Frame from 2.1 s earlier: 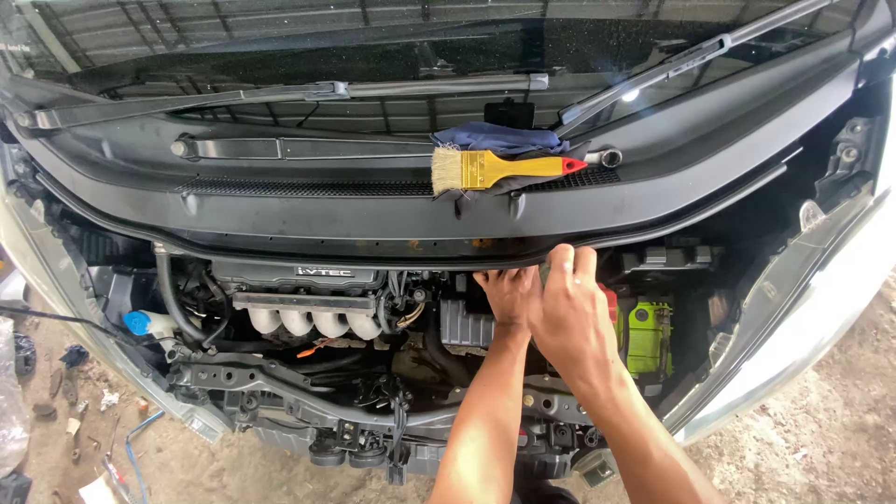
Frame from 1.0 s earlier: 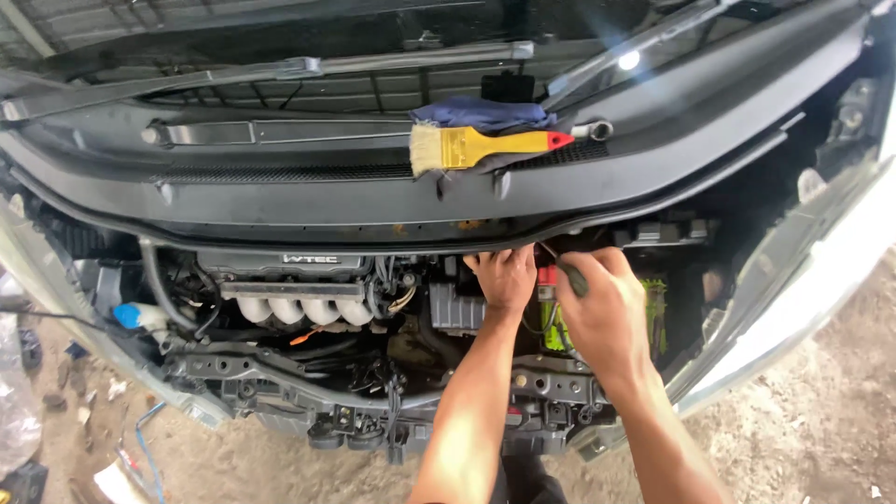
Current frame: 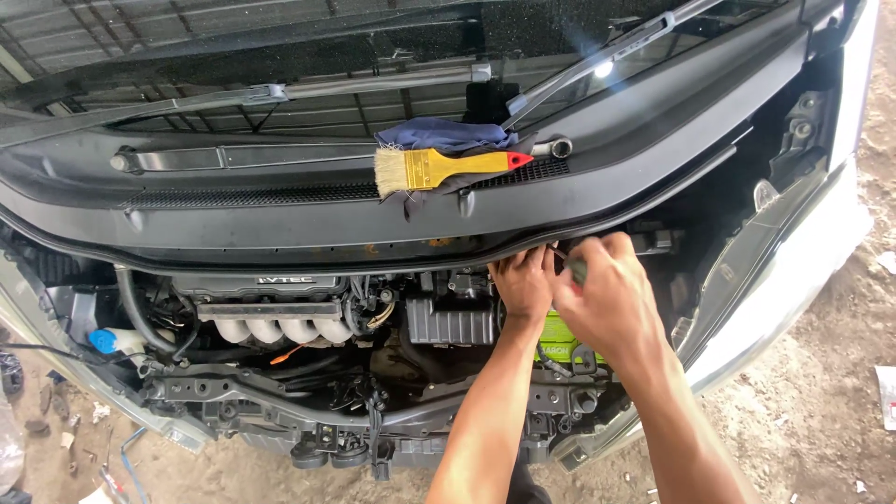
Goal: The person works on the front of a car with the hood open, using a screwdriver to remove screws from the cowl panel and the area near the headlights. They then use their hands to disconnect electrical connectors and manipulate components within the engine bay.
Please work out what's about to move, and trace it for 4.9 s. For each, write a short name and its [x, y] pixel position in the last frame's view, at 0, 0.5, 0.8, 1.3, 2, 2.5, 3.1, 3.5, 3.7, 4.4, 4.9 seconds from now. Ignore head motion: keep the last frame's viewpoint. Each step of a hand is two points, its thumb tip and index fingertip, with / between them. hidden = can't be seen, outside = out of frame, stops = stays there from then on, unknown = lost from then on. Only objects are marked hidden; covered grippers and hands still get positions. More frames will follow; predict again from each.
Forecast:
green-handled screwdriver: [574, 266] [573, 246] [566, 249] [556, 252] [565, 262] [560, 291] [766, 361] outside outside outside outside
left hand: [546, 244]/[551, 243] [543, 250]/[547, 251] [542, 244]/[546, 249] [547, 241]/[545, 263] [552, 252]/[551, 241] [549, 257]/[544, 242] [668, 299]/[661, 283] [866, 157]/[853, 140] [860, 135]/[844, 118] [853, 121]/[844, 120] [838, 126]/[828, 122]
right hand: [563, 275]/[571, 264] [563, 241]/[594, 233] [552, 252]/[577, 235] [541, 260]/[566, 248] [561, 273]/[576, 274] [541, 301]/[568, 292] [741, 370]/[783, 346] outside outside outside outside

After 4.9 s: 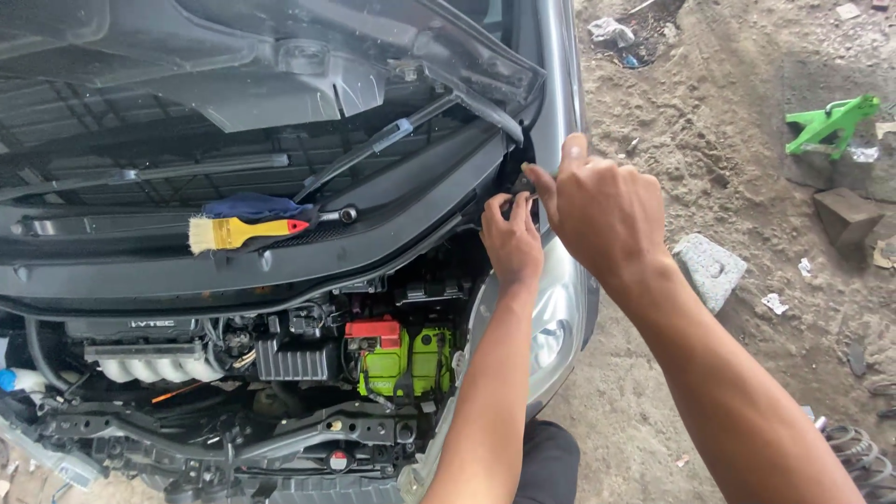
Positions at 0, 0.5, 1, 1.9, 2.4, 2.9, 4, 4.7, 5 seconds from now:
green-handled screwdriver: [540, 192] [555, 178] [564, 182] [545, 163] [531, 163] [553, 157] [522, 246] [385, 397] [343, 387]
left hand: [527, 201]/[525, 198] [528, 200]/[525, 192] [530, 194]/[525, 181] [530, 183]/[520, 170] [530, 184]/[525, 175] [529, 187]/[525, 175] [523, 201]/[516, 187] [382, 373]/[372, 363] [350, 359]/[341, 348]
right hand: [536, 171]/[578, 166] [548, 184]/[565, 157] [555, 197]/[562, 171] [540, 180]/[552, 146] [526, 136]/[557, 129] [539, 157]/[571, 130] [517, 267]/[531, 247] [387, 419]/[395, 391] [346, 401]/[355, 380]

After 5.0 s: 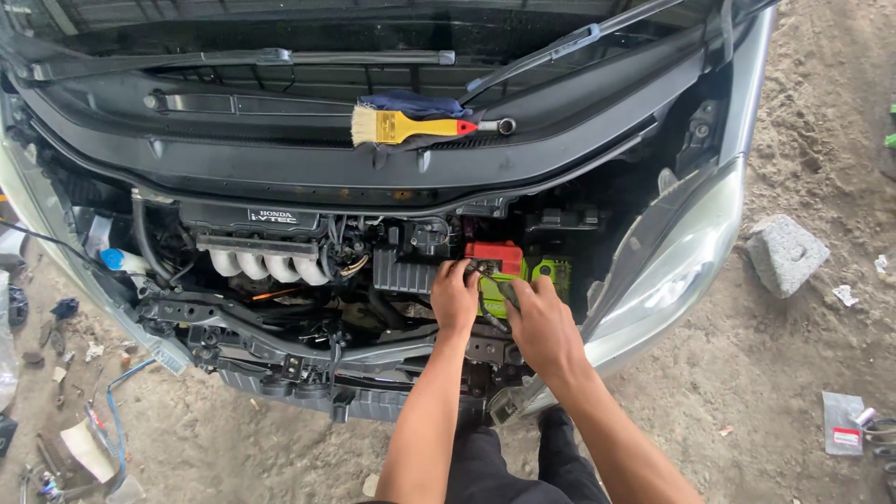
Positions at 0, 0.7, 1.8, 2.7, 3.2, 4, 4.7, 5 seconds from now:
green-handled screwdriver: [504, 288] [483, 258] [486, 264] [498, 371] [504, 369] [488, 360] [492, 372] [502, 368]
left hand: [475, 274]/[467, 262] [481, 264]/[478, 257] [482, 266]/[479, 260] [490, 354]/[489, 346] [488, 354]/[490, 347] [489, 358]/[490, 348] [495, 354]/[492, 344] [499, 344]/[496, 333]
right hand: [509, 301]/[515, 284] [480, 266]/[497, 250] [480, 268]/[489, 257] [493, 377]/[498, 363] [496, 370]/[509, 365] [475, 363]/[504, 358] [475, 374]/[503, 374] [486, 367]/[511, 364]

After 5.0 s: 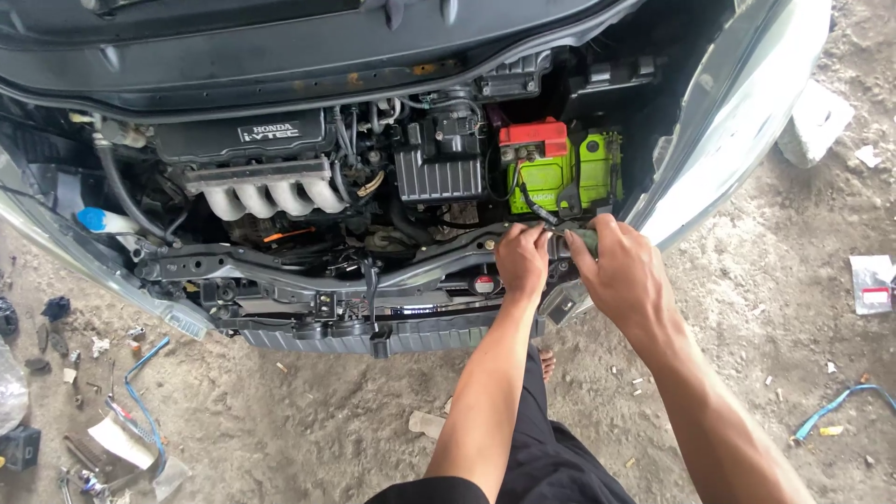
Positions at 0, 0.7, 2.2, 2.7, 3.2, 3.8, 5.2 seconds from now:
green-handled screwdriver: [582, 238] [558, 222] [613, 279] [606, 290] [592, 267] [595, 264] [599, 277]
left hand: [550, 237]/[545, 225] [554, 231]/[548, 227] [575, 273]/[567, 259] [567, 278]/[558, 266] [572, 273]/[567, 270] [569, 270]/[567, 268] [557, 273]/[570, 263]
right hand: [566, 238]/[591, 234] [565, 209]/[583, 197] [603, 284]/[617, 278] [595, 294]/[607, 286] [596, 267]/[613, 258] [578, 262]/[617, 247] [580, 281]/[617, 295]

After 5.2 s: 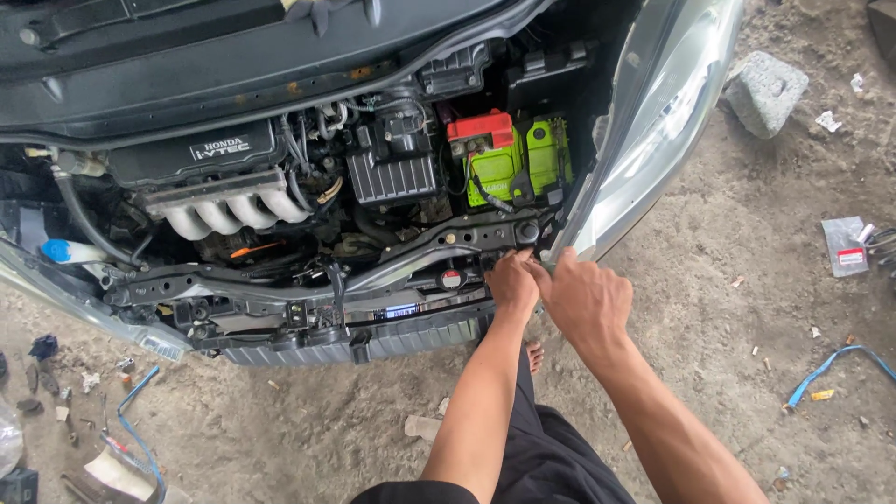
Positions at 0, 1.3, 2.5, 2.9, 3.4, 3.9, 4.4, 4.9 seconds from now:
green-handled screwdriver: [547, 260] [515, 315] [512, 314] [512, 313] [512, 312] [513, 309] [500, 316] [503, 314]
left hand: [522, 263]/[534, 253] [506, 261]/[505, 250] [509, 252]/[503, 253] [508, 251]/[502, 255] [509, 250]/[504, 253] [509, 261]/[504, 254] [495, 264]/[491, 262] [495, 262]/[488, 261]
right hand: [528, 266]/[568, 276] [514, 337]/[519, 335] [532, 329]/[506, 340] [522, 325]/[510, 341] [502, 332]/[519, 330] [525, 325]/[518, 344] [517, 328]/[499, 341] [511, 328]/[503, 332]

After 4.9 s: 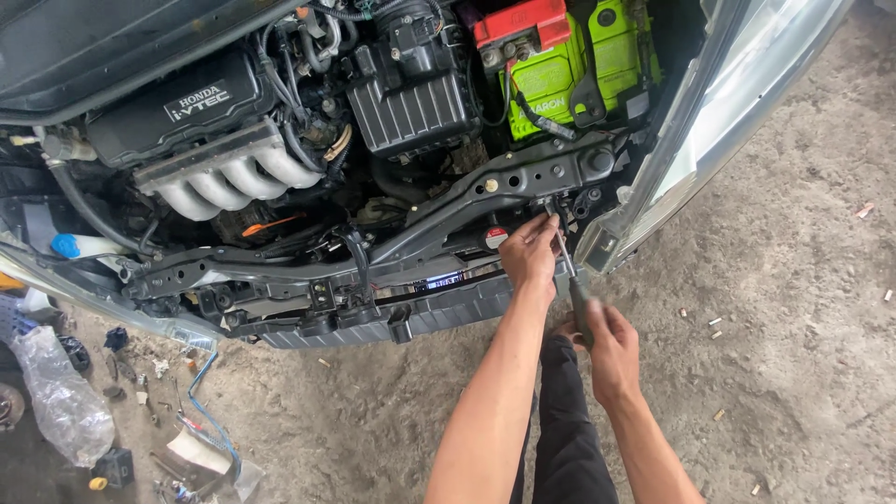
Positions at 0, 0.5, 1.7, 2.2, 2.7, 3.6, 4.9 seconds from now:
right hand: [588, 301]/[575, 306] [576, 297]/[567, 304] [574, 305]/[583, 304] [587, 299]/[568, 303] [575, 303]/[554, 314] [575, 297]/[572, 299] [566, 318]/[575, 322]

